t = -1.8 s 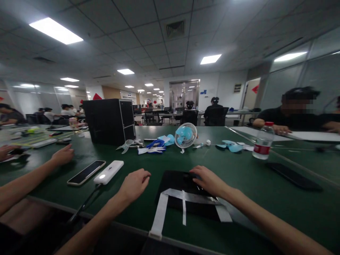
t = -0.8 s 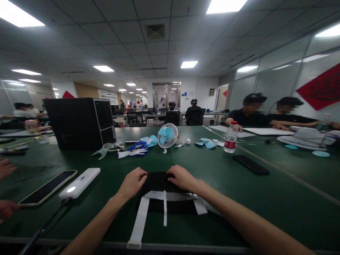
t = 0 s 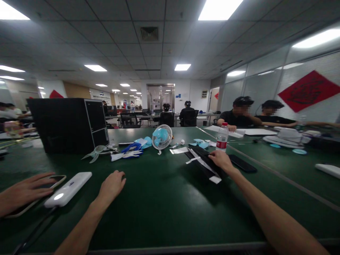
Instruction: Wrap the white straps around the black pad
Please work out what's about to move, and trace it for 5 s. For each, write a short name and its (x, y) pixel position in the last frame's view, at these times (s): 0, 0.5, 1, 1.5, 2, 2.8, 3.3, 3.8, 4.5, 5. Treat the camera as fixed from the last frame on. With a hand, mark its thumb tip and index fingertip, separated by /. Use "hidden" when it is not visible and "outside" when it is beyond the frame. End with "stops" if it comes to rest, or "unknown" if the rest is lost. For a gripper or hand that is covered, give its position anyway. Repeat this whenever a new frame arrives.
black glossy pad: (206, 164) (222, 169) (226, 170) (226, 170) (226, 170) (226, 170) (223, 170) (199, 183) (168, 193) (167, 194)
white straps: (198, 159) (212, 165) (214, 165) (214, 165) (213, 165) (202, 155) (196, 150) (196, 150) (193, 148) (190, 138)
left hand: (125, 178)/(126, 178) (121, 179)/(121, 177) (121, 182)/(120, 180) (122, 183)/(121, 180) (122, 182)/(121, 180) (123, 181)/(122, 181) (124, 182)/(123, 179) (133, 179)/(132, 176) (154, 189)/(154, 174) (154, 174)/(151, 161)
right hand: (209, 156)/(210, 157) (229, 163)/(229, 165) (230, 164)/(231, 165) (227, 165)/(235, 174) (226, 177)/(229, 178) unknown

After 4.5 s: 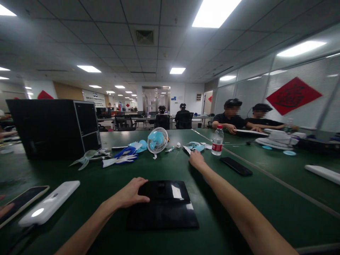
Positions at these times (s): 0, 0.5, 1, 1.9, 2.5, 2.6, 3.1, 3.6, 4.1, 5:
black glossy pad: (163, 204) (163, 204) (163, 204) (163, 204) (163, 204) (163, 204) (163, 204) (163, 204) (163, 204) (212, 172)
white straps: (189, 151) (186, 141) (155, 163) (160, 207) (161, 208) (160, 207) (161, 207) (161, 208) (161, 207) (203, 166)
left hand: (148, 199)/(149, 180) (148, 181)/(146, 167) (134, 167)/(136, 170) (141, 209)/(152, 209) (141, 210)/(153, 212) (140, 210)/(153, 213) (141, 211)/(152, 212) (141, 208)/(151, 210) (122, 184)/(127, 181) (117, 189)/(120, 186)
right hand: (189, 158)/(191, 154) (199, 149)/(198, 152) (181, 171)/(178, 171) (185, 204)/(182, 201) outside/(157, 224) outside/(157, 219) (193, 221)/(181, 209) (185, 211)/(178, 206) (161, 189)/(159, 185) (217, 164)/(218, 166)

